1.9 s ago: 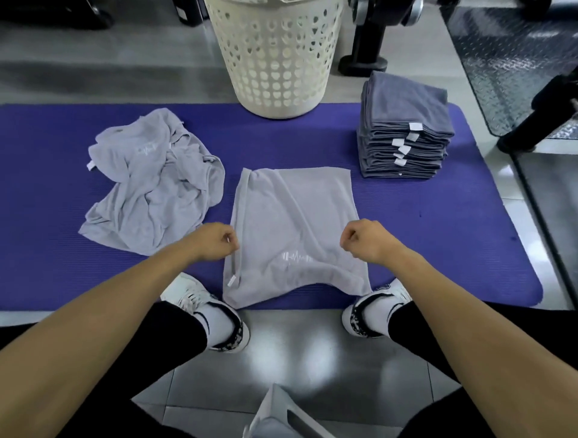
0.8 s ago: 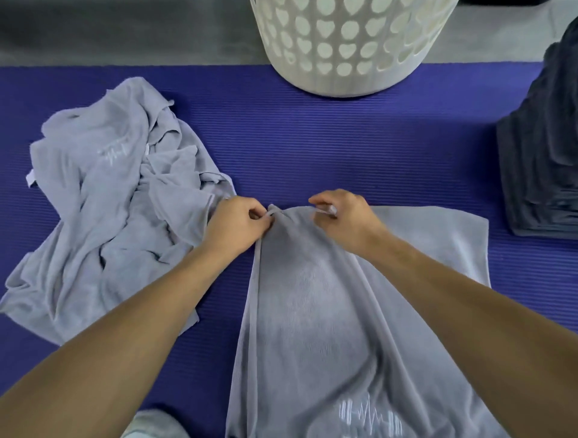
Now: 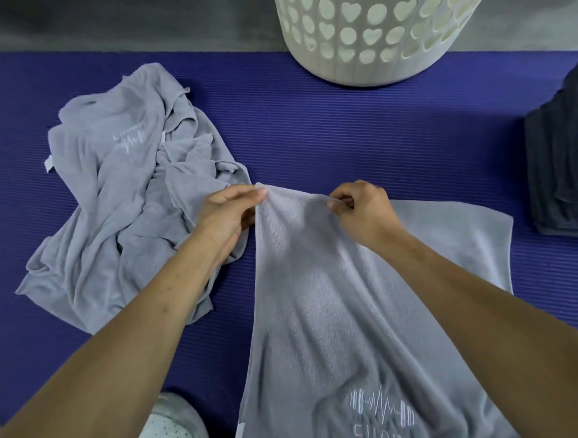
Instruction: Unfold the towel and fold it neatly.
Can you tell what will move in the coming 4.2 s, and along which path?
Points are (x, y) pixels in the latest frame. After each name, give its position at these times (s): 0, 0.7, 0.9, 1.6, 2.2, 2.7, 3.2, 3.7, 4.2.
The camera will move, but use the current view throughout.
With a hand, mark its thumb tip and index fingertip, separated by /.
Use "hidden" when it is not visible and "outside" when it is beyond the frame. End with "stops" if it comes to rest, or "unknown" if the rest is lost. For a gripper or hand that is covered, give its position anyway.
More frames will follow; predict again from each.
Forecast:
light gray towel with logo: (370, 325) (369, 326) (368, 326) (369, 321) (370, 315) (368, 316) (394, 376) (394, 376) (410, 373)
left hand: (267, 194)/(267, 192) (272, 197)/(271, 186) (265, 192)/(266, 186) (259, 190)/(263, 179) (422, 242)/(431, 216) (415, 246)/(424, 215) (534, 348)/(545, 335) outside outside
right hand: (331, 196)/(330, 203) (331, 192)/(336, 200) (330, 193)/(336, 202) (349, 198)/(340, 187) (507, 228)/(496, 218) (536, 212)/(519, 210) outside outside outside

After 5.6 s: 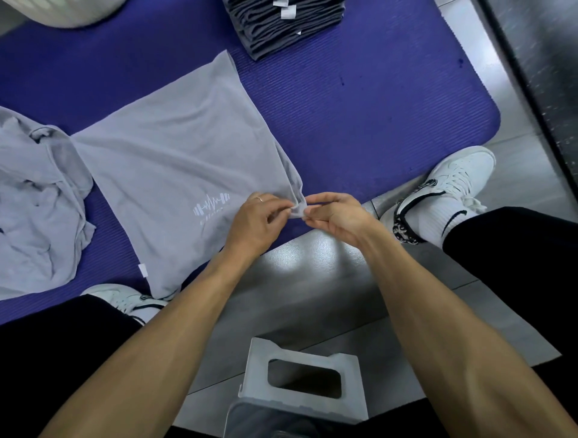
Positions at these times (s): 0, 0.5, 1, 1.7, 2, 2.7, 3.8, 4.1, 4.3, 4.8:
light gray towel with logo: (185, 167) (186, 169) (186, 169) (176, 165) (176, 167) (161, 176) (157, 176) (164, 177) (165, 176) (160, 177)
left hand: (287, 211)/(291, 206) (297, 212)/(302, 207) (297, 221)/(296, 211) (266, 196)/(271, 197) (229, 205)/(230, 199) (153, 313)/(152, 294) (157, 290)/(158, 287) (168, 300)/(169, 292) (172, 306)/(167, 289) (159, 292)/(158, 285)
right hand: (305, 214)/(304, 203) (306, 209)/(299, 205) (303, 207)/(305, 202) (278, 191)/(275, 187) (256, 187)/(260, 188) (199, 247)/(200, 247) (193, 247)/(196, 247) (199, 246)/(200, 247) (202, 246)/(203, 248) (199, 246)/(198, 250)

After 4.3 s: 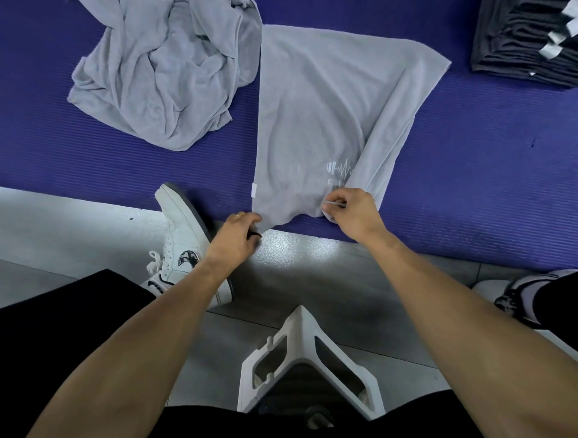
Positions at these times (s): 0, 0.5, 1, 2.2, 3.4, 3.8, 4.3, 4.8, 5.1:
light gray towel with logo: (332, 121) (331, 119) (353, 110) outside outside outside (496, 187) (539, 188) hidden
left hand: (258, 235)/(260, 217) (261, 217)/(261, 210) (299, 143)/(306, 142) unknown
right hand: (325, 204)/(324, 206) (325, 203)/(324, 206) (380, 142)/(383, 148) unknown

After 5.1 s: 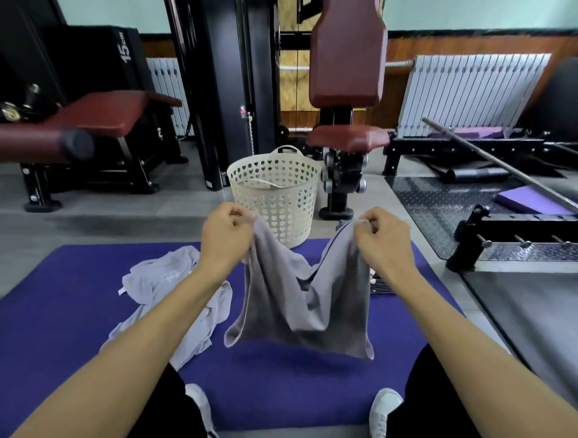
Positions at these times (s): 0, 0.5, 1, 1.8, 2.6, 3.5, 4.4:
light gray towel with logo: (305, 294) (292, 285) (284, 241) (289, 358) (305, 354) (306, 353) (305, 290)
left hand: (247, 214)/(250, 218) (241, 221)/(248, 222) (234, 231)/(238, 235) (273, 352)/(275, 354) (330, 317)/(329, 318) (334, 312)/(331, 315) (275, 251)/(270, 251)
right hand: (362, 222)/(357, 227) (331, 219)/(330, 222) (335, 235)/(333, 239) (322, 347)/(322, 348) (340, 357)/(346, 364) (356, 376)/(359, 380) (345, 259)/(353, 264)

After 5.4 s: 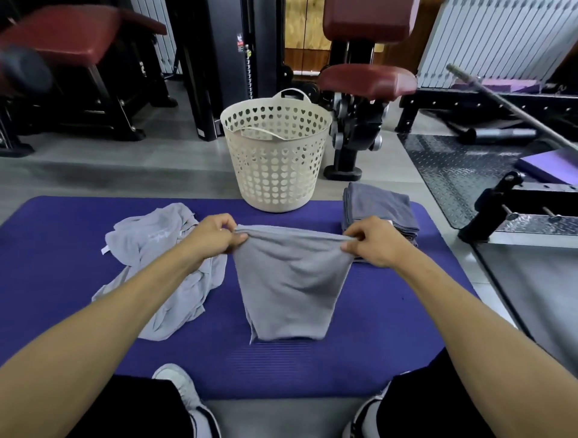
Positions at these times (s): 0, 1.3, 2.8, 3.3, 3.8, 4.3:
light gray towel with logo: (291, 280) (301, 300) (296, 337) (295, 337) (295, 338) (300, 327)
left hand: (248, 236)/(239, 236) (251, 246)/(251, 247) (263, 307)/(261, 310) (270, 306)/(265, 299) (278, 314)/(270, 310) (282, 308)/(282, 306)
right hand: (340, 244)/(342, 243) (357, 247)/(350, 253) (334, 309)/(335, 313) (326, 306)/(329, 304) (317, 312)/(323, 309) (326, 310)/(327, 306)

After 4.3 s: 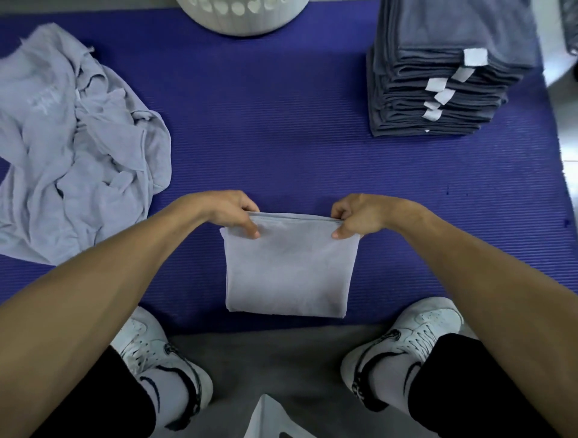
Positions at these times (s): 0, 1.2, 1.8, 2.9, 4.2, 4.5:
light gray towel with logo: (289, 265) outside outside outside outside outside
left hand: (260, 236)/(260, 232) outside (385, 92)/(418, 50) (427, 11)/(430, 5) (425, 7)/(416, 8) outside
right hand: (332, 237)/(333, 230) outside (486, 133)/(497, 66) (492, 35)/(485, 51) (500, 54)/(492, 58) (492, 81)/(496, 58)

